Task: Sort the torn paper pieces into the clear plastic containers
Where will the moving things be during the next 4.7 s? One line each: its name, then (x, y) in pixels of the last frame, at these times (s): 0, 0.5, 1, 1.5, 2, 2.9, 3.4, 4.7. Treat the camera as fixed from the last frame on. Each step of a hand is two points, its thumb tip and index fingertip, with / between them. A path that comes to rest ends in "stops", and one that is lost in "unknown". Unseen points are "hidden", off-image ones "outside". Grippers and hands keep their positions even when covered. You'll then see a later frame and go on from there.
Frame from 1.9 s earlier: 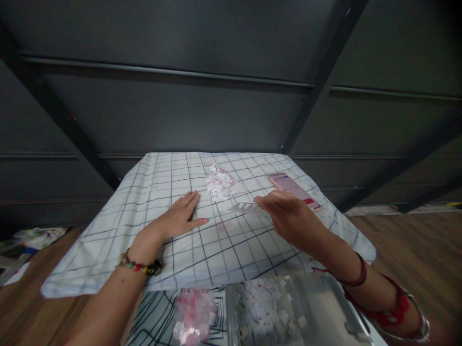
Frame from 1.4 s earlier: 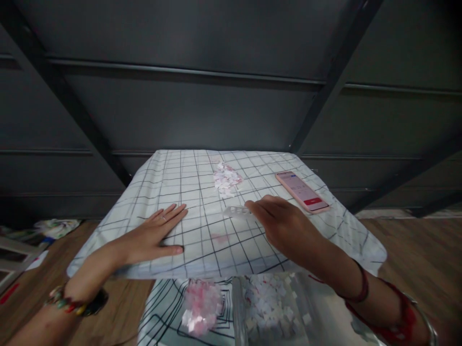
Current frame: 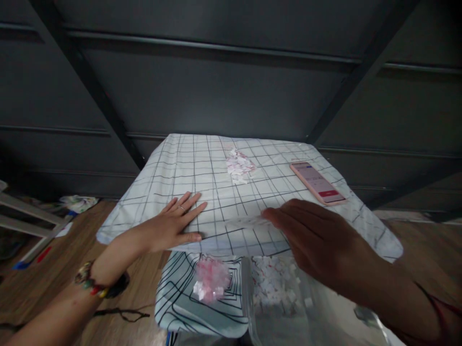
white slotted plastic scraper: (249, 224) (269, 165) (262, 165) (261, 167) (256, 166) (265, 173) (251, 160) (269, 166)
small bunch of white paper scraps: hidden (241, 179) (244, 179) (247, 186) (247, 186) (246, 192) (247, 188) (247, 188)
left hand: (202, 239)/(205, 206) (234, 195)/(223, 170) stops
right hand: (289, 226)/(259, 220) (290, 157)/(275, 156) (283, 155)/(268, 156) (283, 162)/(270, 163) (276, 163)/(261, 168) (291, 161)/(278, 165) (265, 165)/(255, 166) (293, 160)/(277, 163)

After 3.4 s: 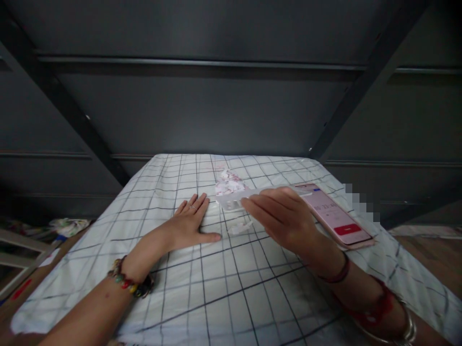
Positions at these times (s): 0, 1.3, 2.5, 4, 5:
white slotted plastic scraper: (237, 200) (264, 201) (255, 204) (267, 204) (254, 222)
small bunch of white paper scraps: (239, 226) (239, 226) (239, 226) (239, 226) (245, 235)
right hand: (257, 208)/(243, 207) (297, 195)/(275, 198) (288, 196)/(269, 202) (295, 194)/(278, 199) (288, 205)/(271, 213)

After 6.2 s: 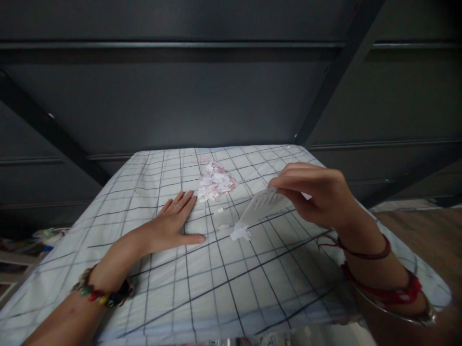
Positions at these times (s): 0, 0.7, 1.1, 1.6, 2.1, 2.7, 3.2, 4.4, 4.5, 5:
white slotted plastic scraper: (261, 207) (251, 210) (259, 209) (237, 224) (236, 225) (233, 248) outside (232, 205) (231, 207) (242, 226)
small bunch of white paper scraps: (239, 232) (233, 230) (235, 232) (229, 235) (237, 230) (235, 232) (235, 232) (235, 232) (235, 232) (237, 236)
left hand: (206, 239)/(197, 197) (206, 239)/(196, 197) (206, 239)/(196, 198) (206, 240)/(196, 198) (206, 240)/(196, 198) (204, 247)/(196, 199) (158, 314)/(167, 243) (201, 244)/(192, 209) (201, 245)/(192, 210) (202, 248)/(193, 209)
right hand: (283, 189)/(275, 201) (277, 195)/(258, 202) (283, 193)/(267, 199) (268, 212)/(250, 218) (269, 211)/(251, 218) (278, 241)/(249, 246) outside (258, 194)/(243, 193) (260, 198)/(244, 198) (269, 205)/(251, 212)

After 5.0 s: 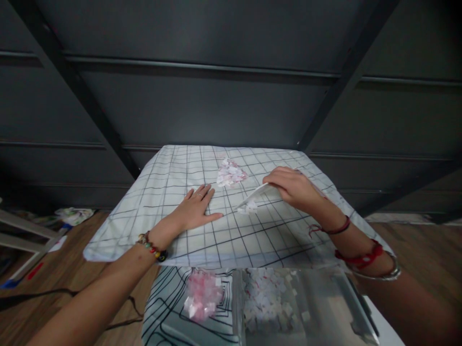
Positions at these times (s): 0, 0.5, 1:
white slotted plastic scraper: (254, 196) (262, 205) (265, 208)
small bunch of white paper scraps: (248, 207) (254, 213) (255, 226)
left hand: (221, 215)/(213, 190) (226, 229)/(224, 198) (230, 245)/(229, 206)
right hand: (274, 182)/(261, 187) (283, 189)/(269, 195) (293, 200)/(278, 205)

